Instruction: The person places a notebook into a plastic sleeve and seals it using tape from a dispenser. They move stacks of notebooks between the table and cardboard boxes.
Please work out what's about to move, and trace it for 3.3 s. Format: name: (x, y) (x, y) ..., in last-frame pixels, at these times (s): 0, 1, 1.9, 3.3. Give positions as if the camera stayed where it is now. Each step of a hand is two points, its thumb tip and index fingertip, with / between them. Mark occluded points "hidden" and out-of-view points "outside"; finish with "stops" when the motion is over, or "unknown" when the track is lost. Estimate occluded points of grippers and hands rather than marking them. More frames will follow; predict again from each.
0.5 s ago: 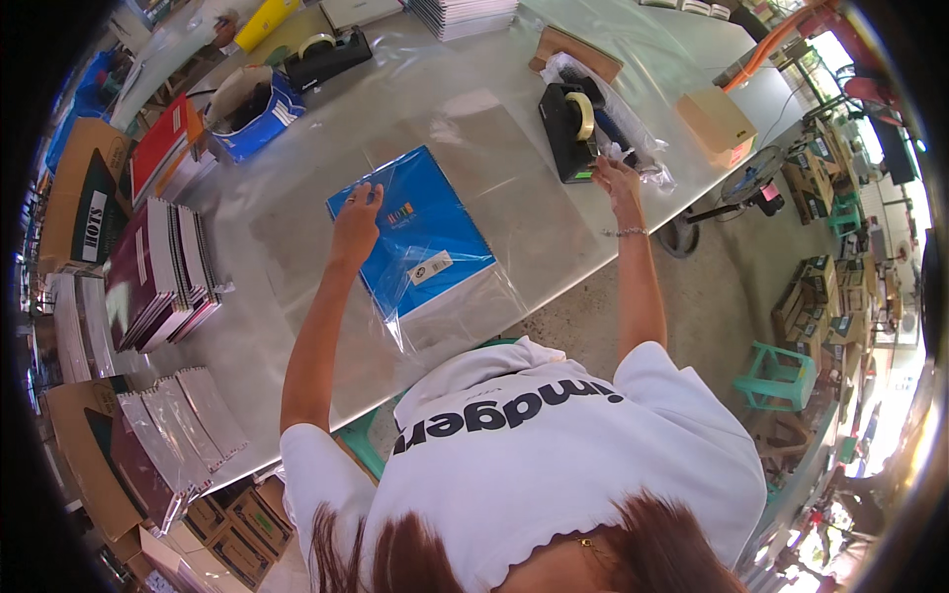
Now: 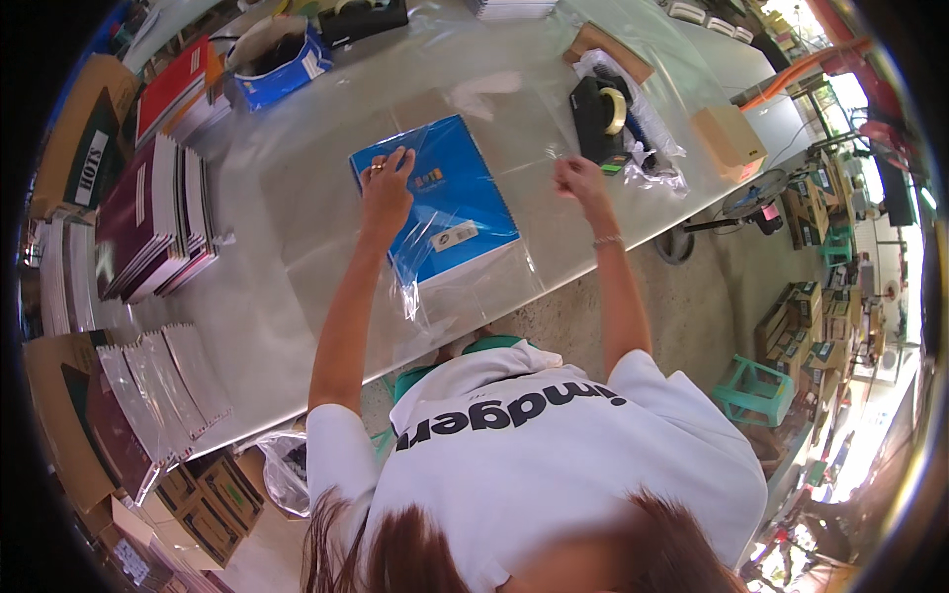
left hand: (399, 185)/(411, 152) (381, 241)/(375, 217) (378, 292)/(377, 251) (432, 290)/(404, 242)
right hand: (561, 164)/(559, 174) (495, 235)/(498, 200) (540, 234)/(517, 199) (507, 273)/(483, 253)

